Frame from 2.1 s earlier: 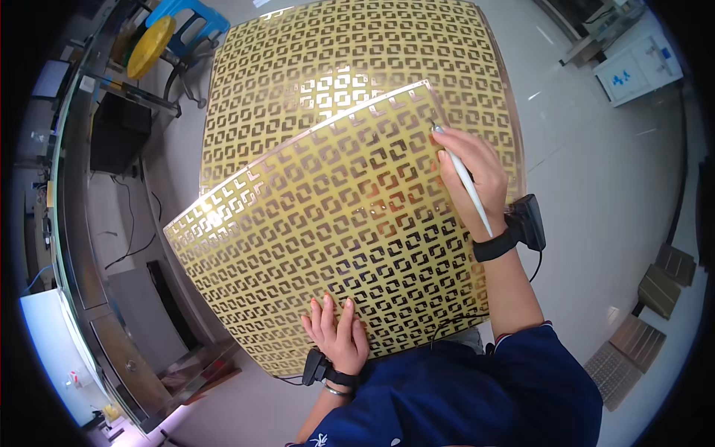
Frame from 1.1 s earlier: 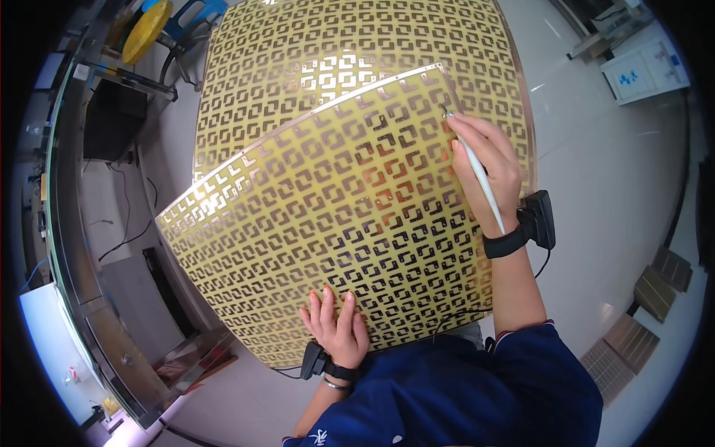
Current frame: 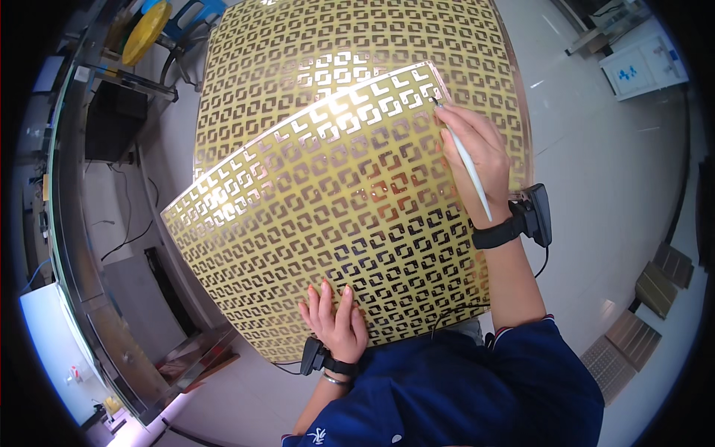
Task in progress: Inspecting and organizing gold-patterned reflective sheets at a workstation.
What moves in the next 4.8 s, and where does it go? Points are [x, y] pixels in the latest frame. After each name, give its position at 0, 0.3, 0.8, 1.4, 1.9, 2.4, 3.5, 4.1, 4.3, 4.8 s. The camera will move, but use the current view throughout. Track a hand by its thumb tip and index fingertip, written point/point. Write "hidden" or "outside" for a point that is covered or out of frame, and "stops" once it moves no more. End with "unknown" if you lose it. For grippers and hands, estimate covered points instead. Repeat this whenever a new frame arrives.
white craft knife: [465, 156] [458, 157] [468, 159] [489, 141] [498, 139] [484, 152] [485, 148] [473, 162] stops
right hand: [449, 134]/[444, 112] [444, 135]/[441, 112] [447, 137]/[443, 119] [466, 128]/[451, 115] [477, 132]/[457, 116] [466, 133]/[451, 119] [465, 119]/[466, 94] [455, 139]/[448, 121] stops

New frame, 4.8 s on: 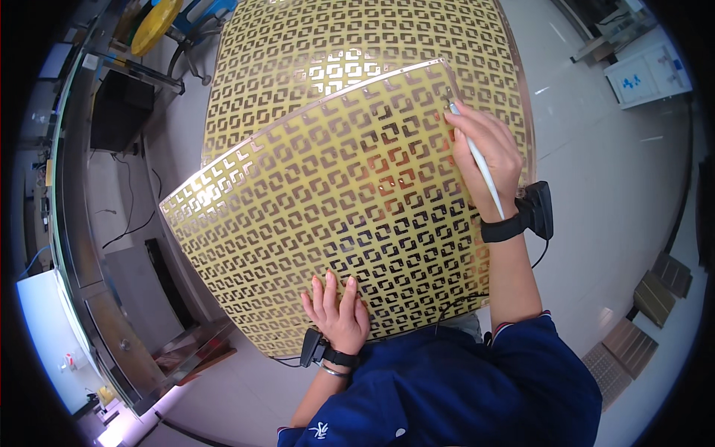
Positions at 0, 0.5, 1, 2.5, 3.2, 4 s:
gold-patterned yellow sheet: [341, 209] [341, 209] [341, 209] [336, 211] [320, 227] [306, 253]
white craft knife: [478, 158] [477, 153] [480, 156] [481, 151] [493, 147] [557, 125]
right hand: [461, 133]/[455, 116] [461, 132]/[455, 117] [462, 133]/[455, 119] [462, 131]/[455, 115] [472, 122]/[465, 104] [544, 101]/[533, 84]

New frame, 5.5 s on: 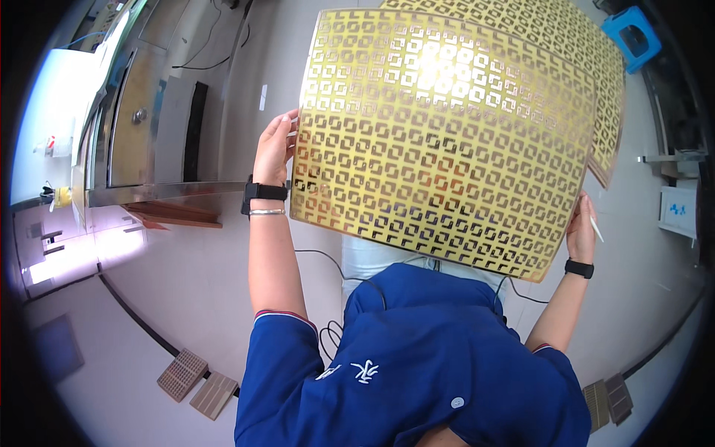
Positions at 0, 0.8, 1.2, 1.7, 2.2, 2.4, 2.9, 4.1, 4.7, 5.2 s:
gold-patterned yellow sheet: [445, 140] [449, 132] [447, 97] [480, 113] [476, 128] [475, 124] [489, 138] [516, 124] [494, 99] [496, 102]
white craft knife: [594, 225] [593, 209] [627, 240] [670, 172] [653, 201] [645, 212] [624, 238] [633, 238] [648, 222] [651, 217]
left hand: [287, 116]/[299, 112] [291, 95]/[298, 91] [231, 99]/[237, 87] [287, 84]/[287, 61] [333, 127]/[337, 107] [331, 134]/[347, 130] [313, 153]/[338, 157] [315, 156]/[337, 158] [301, 163]/[330, 165] [305, 163]/[333, 164]
right hand: [586, 196]/[573, 187] [587, 183]/[579, 177] [629, 209]/[627, 198] [648, 183]/[643, 153] [626, 184]/[604, 158] [624, 180]/[602, 159] [629, 191]/[612, 168] [634, 200]/[630, 175] [647, 194]/[641, 168] [647, 189]/[641, 162]

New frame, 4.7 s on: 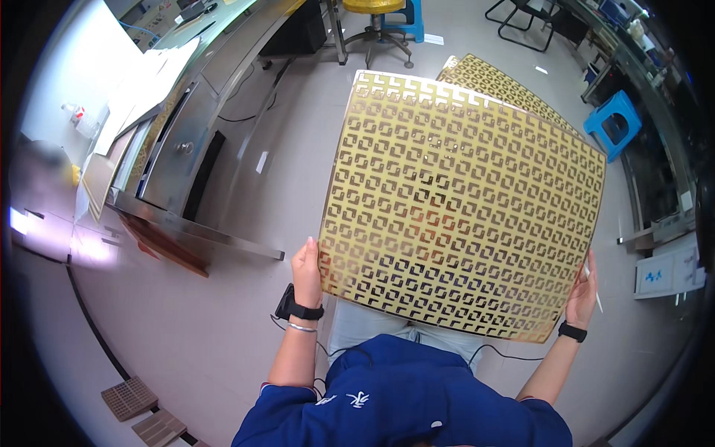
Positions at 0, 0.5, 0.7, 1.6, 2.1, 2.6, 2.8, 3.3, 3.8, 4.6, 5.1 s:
gold-patterned yellow sheet: [461, 209] [462, 213] [464, 220] [464, 220] [471, 228] [443, 235] [442, 236] [441, 234] [440, 237] [466, 221] [450, 233]
white craft knife: [595, 293] [597, 288] [595, 284] [589, 274] [588, 256] [547, 210] [546, 214] [549, 215] [547, 216] [579, 230] [588, 304]
left hand: [309, 239]/[330, 245] [311, 239]/[332, 244] [309, 244]/[329, 247] [310, 257]/[326, 259] [321, 249]/[333, 260] [322, 247]/[335, 253] [320, 247]/[333, 253] [319, 247]/[331, 258] [317, 249]/[329, 257] [319, 251]/[329, 263] [317, 273]/[329, 269]
right hand: [594, 270]/[590, 250] [592, 267]/[589, 245] [590, 264]/[588, 243] [582, 257]/[581, 237] [582, 230]/[582, 215] [544, 202]/[544, 191] [542, 205]/[542, 193] [544, 207]/[544, 193] [542, 205]/[542, 191] [572, 218]/[572, 206] [591, 283]/[584, 277]

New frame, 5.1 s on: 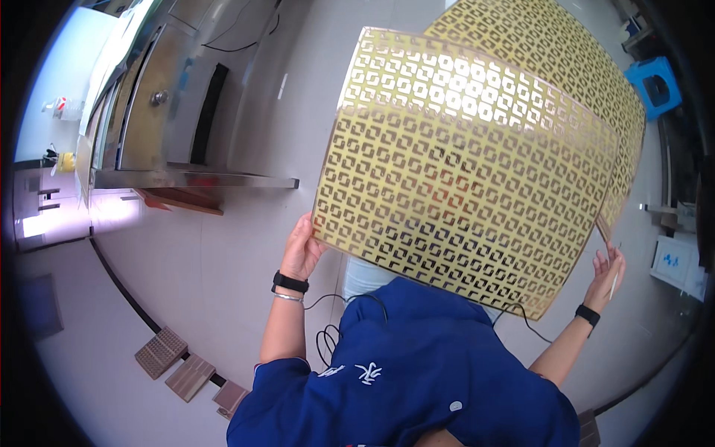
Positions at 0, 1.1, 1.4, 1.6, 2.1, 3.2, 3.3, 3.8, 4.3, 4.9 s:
gold-patterned yellow sheet: [464, 171] [475, 197] [454, 197] [411, 178] [308, 180] [256, 196] stops
gold-patterned yellow sheet: [547, 56] [547, 56] [547, 56] [547, 56] [547, 56] [557, 97] [558, 100] [544, 99] [539, 106] [541, 173]
white craft knife: [614, 279] [590, 282] [589, 271] [533, 246] [320, 227] [593, 251] [592, 262] [608, 261] [611, 269] [592, 323]
left hand: [308, 219]/[322, 213] [308, 228]/[313, 211] [300, 233]/[309, 221] [306, 231]/[319, 226] [307, 246]/[312, 237] [312, 216]/[317, 208] [323, 201]/[329, 193] [382, 183]/[392, 173] [402, 181]/[414, 176] [401, 149]/[419, 146]
right hand: [622, 256]/[615, 246] [586, 258]/[581, 237] [578, 252]/[575, 224] [500, 216]/[498, 194] [306, 225]/[311, 200] [593, 232]/[602, 222] [591, 244]/[602, 234] [606, 243]/[617, 235] [613, 250]/[611, 238] [598, 302]/[593, 287]

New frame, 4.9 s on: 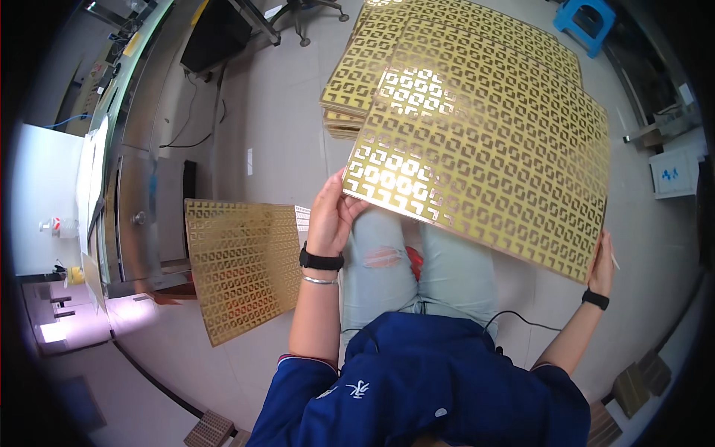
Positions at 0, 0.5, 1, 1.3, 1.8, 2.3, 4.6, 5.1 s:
gold-patterned yellow sheet: [492, 143] [475, 158] [443, 156] [419, 158] [404, 153] [406, 154] [501, 162] [451, 154]
white craft knife: [613, 257] [614, 249] [633, 241] [436, 260] [398, 259] [396, 257] [610, 246] [618, 242]
left hand: [333, 178]/[350, 170] [324, 215]/[335, 204] [341, 233]/[353, 223] [347, 230]/[361, 222] [353, 232]/[368, 229] [351, 233]/[368, 230] [297, 226]/[317, 222] [313, 233]/[333, 231]
right hand: [608, 234]/[598, 222] [608, 225]/[601, 213] [624, 215]/[621, 193] [427, 257]/[415, 239] [394, 253]/[372, 240] [395, 253]/[372, 240] [598, 219]/[587, 211] [602, 218]/[590, 217]

